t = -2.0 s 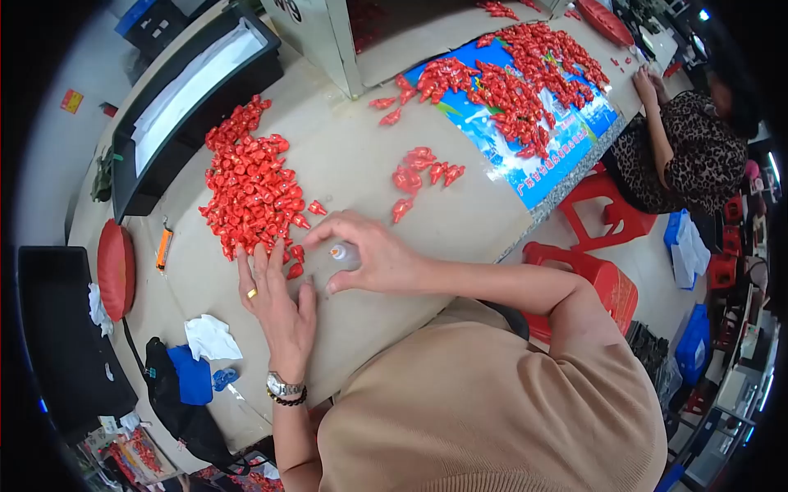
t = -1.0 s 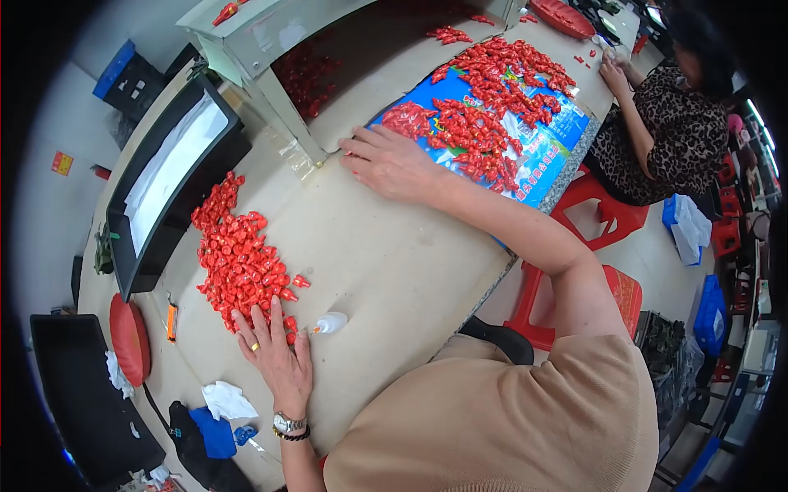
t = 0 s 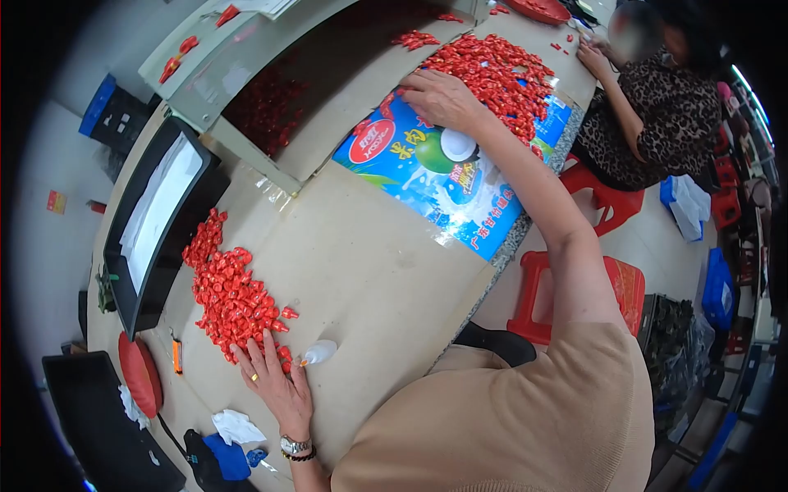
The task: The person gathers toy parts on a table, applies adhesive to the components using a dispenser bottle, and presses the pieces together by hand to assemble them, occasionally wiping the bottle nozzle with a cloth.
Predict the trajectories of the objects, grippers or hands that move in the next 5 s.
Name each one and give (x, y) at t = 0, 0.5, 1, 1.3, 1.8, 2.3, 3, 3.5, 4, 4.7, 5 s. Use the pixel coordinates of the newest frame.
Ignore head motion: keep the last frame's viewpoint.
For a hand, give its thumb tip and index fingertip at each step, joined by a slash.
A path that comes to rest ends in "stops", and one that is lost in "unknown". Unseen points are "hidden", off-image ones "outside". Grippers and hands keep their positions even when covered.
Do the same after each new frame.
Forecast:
pile of assembled red toy parts: (488, 84) (480, 84) (470, 72) (465, 73) (469, 73) (494, 65) (507, 65) (489, 69) stops
right hand: (414, 106)/(408, 96) (494, 160)/(523, 115) (490, 95)/(512, 65) (493, 77)/(505, 48) (373, 152)/(353, 144) (428, 94)/(416, 81) (419, 63)/(419, 56) (264, 85)/(285, 52) (250, 111)/(261, 83) (273, 91)/(280, 95) (301, 213)/(302, 210)

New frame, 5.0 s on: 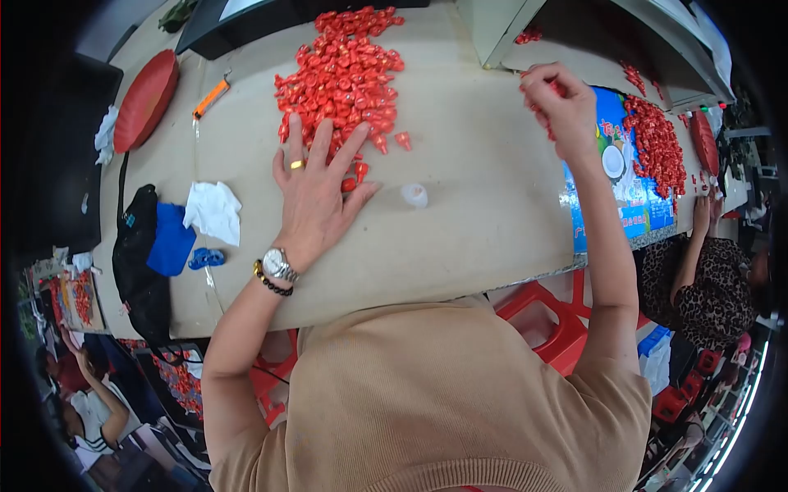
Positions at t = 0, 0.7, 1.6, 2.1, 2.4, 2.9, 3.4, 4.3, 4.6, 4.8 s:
small glue bottle with orange nozzle: (415, 194) (415, 194) (415, 194) (415, 194) (415, 194) (421, 187) (425, 189) (445, 173) (444, 160) (428, 162)
handful of small round red toy parts: (545, 98) (395, 275) (323, 234) (348, 229) stops
handful of red cone-shaped toy parts: hidden hidden hidden hidden hidden hidden hidden (266, 173) (292, 209) (309, 234)
red cone-shaped toy part: hidden hidden hidden hidden hidden hidden hidden hidden (288, 184) (318, 191)
left hand: (372, 185)/(367, 131) (388, 125)/(405, 103) (276, 204)/(274, 188) (296, 185)/(289, 168) (301, 170)/(289, 152) (307, 185)/(294, 169) (338, 143)/(296, 122) (266, 131)/(280, 136) (274, 169)/(298, 170) (299, 185)/(318, 180)
right hand: (528, 86)/(527, 85) (390, 282)/(392, 279) (331, 229)/(322, 208) (449, 232)/(459, 223) (413, 221)/(425, 169) (411, 199)/(406, 176) (415, 198)/(413, 174) (436, 173)/(437, 143) (437, 162)/(438, 116) (418, 172)/(423, 118)

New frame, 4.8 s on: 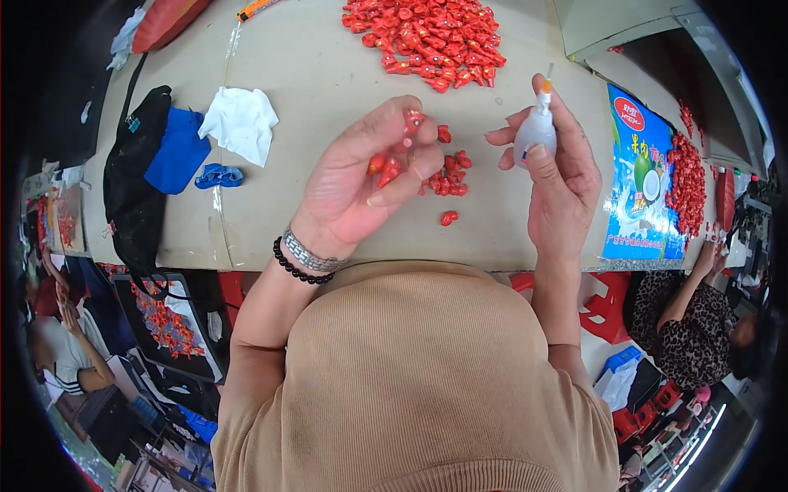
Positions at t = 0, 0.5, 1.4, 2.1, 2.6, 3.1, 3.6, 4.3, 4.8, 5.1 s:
small glue bottle with orange nozzle: (537, 132) (551, 161) (530, 184) (530, 179) (531, 178) (533, 180) (535, 181) (534, 183) (524, 181) (532, 174)
handful of red cone-shaped toy parts: (387, 167) (404, 180) (414, 192) (405, 191) (405, 191) (405, 194) (398, 191) (389, 160) stops
red cone-shaped toy part: (412, 121) (422, 130) (435, 143) (432, 137) (435, 138) (434, 142) (431, 138) (420, 136) stops
left hand: (390, 107)/(417, 108) (399, 124)/(436, 122) (412, 131)/(450, 139) (412, 132)/(438, 132) (415, 135)/(437, 131) (416, 137)/(439, 134) (421, 140)/(430, 128) (420, 148)/(415, 120) (420, 148)/(408, 118) (419, 141)/(416, 119)
right hand: (533, 139)/(543, 87) (543, 168)/(568, 145) (507, 189)/(537, 170) stops

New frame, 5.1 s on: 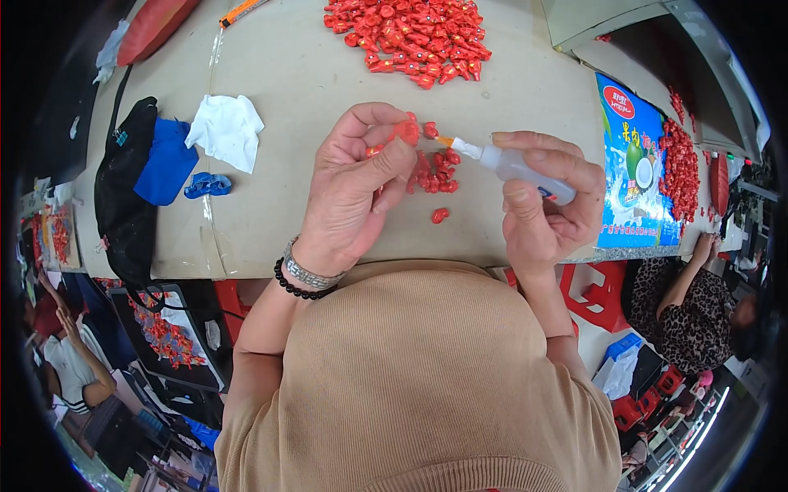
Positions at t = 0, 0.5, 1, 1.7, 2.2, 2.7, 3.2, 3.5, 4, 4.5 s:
small glue bottle with orange nozzle: (521, 169) (518, 150) (522, 149) (512, 152) (514, 150) (511, 149) (522, 150) (517, 150) (529, 124) (455, 120)
handful of red cone-shaped toy parts: (376, 162) (381, 180) (385, 184) (387, 189) (388, 188) (388, 190) (388, 185) (387, 185) (361, 178) (332, 184)
red cone-shaped toy part: (406, 133) (407, 130) (410, 132) (411, 136) (411, 136) (415, 140) (407, 133) (404, 133) (372, 123) (339, 130)
left hand: (405, 139)/(401, 117) (396, 138)/(404, 116) (397, 136)/(412, 118) (401, 142)/(415, 121) (396, 135)/(417, 120) (400, 135)/(421, 126) (389, 128)/(416, 122) (385, 128)/(413, 125) (350, 121)/(388, 120) (320, 137)/(347, 115)
right hand: (505, 182)/(535, 158) (522, 151)/(531, 131) (523, 153)/(535, 131) (510, 154)/(523, 134) (511, 152)/(524, 132) (509, 151)/(524, 131) (523, 150)/(535, 133) (517, 150)/(528, 133) (517, 133)/(533, 108) (439, 129)/(441, 114)

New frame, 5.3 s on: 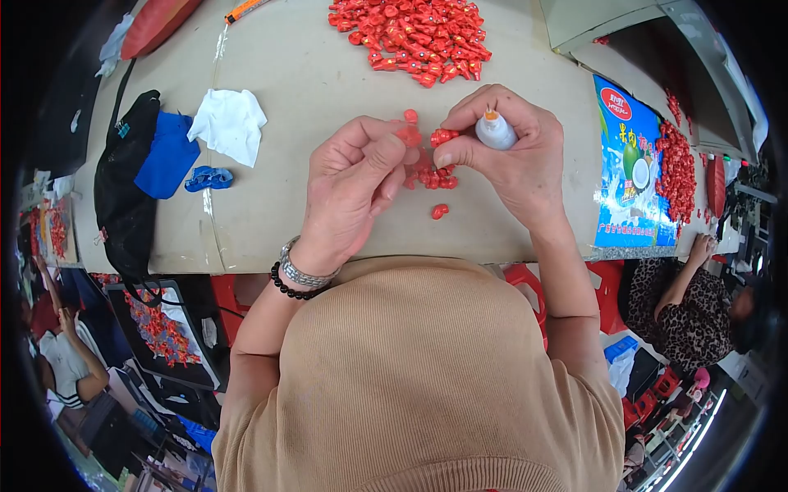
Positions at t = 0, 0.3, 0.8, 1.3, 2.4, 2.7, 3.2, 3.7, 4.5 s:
small glue bottle with orange nozzle: (495, 130) (493, 140) (496, 147) (504, 156) (516, 168) (515, 175) (631, 149) (650, 162) (521, 149)
handful of red cone-shaped toy parts: hidden hidden hidden hidden (395, 170) (402, 167) (412, 161) (397, 166) (396, 177)
red cone-shaped toy part: (408, 137) (419, 149) (429, 156) (442, 158) (457, 139) (460, 145) (598, 115) (625, 150) (614, 144)
small round red toy part: (442, 138) (439, 146) (444, 152) (455, 155) (470, 142) (470, 148) (609, 122) hidden hidden
red cone-shaped toy part: hidden hidden hidden hidden hidden hidden (425, 126) (408, 120) (413, 136)
left hand: (390, 132)/(408, 135) (407, 146)/(416, 149) (419, 148)/(426, 155) (433, 151)/(438, 158) (436, 147)/(438, 132) (434, 154)/(436, 144) (429, 131)/(444, 103) (400, 117)/(433, 113) (397, 123)/(422, 134)
right hand: (439, 149)/(454, 128) (433, 163)/(452, 139) (429, 161)/(448, 149) (442, 162)/(467, 154) (456, 154)/(469, 141) (452, 160)/(468, 148) (609, 125)/(610, 127) (633, 146)/(639, 145) (507, 158)/(533, 136)

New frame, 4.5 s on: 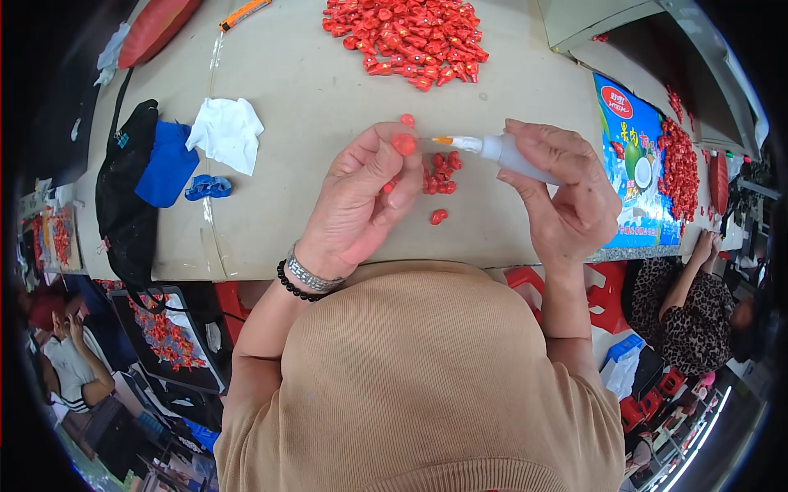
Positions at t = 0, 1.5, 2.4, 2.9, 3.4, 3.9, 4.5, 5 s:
small glue bottle with orange nozzle: (515, 155) (501, 154) (495, 160) (498, 153) (509, 118) (462, 102) (463, 135) (464, 139)
handful of red cone-shaped toy parts: (388, 187) hidden hidden hidden (368, 181) (351, 182) (360, 183) (361, 186)
red cone-shaped toy part: (404, 144) (397, 142) (390, 138) (389, 141) (376, 132) (358, 133) (354, 138) (358, 144)
left hand: (387, 132)/(414, 141) (388, 142)/(399, 138) (387, 145)/(384, 121) (383, 141)/(390, 125) (355, 130)/(391, 128) (338, 137)/(367, 129) (325, 130)/(371, 141) (324, 133)/(369, 156)
right hand: (501, 165)/(527, 141) (493, 161)/(507, 144) (484, 170)/(501, 152) (488, 163)/(505, 144) (483, 128)/(492, 110) (440, 117)/(440, 89) (459, 146)/(466, 117) (456, 152)/(461, 122)

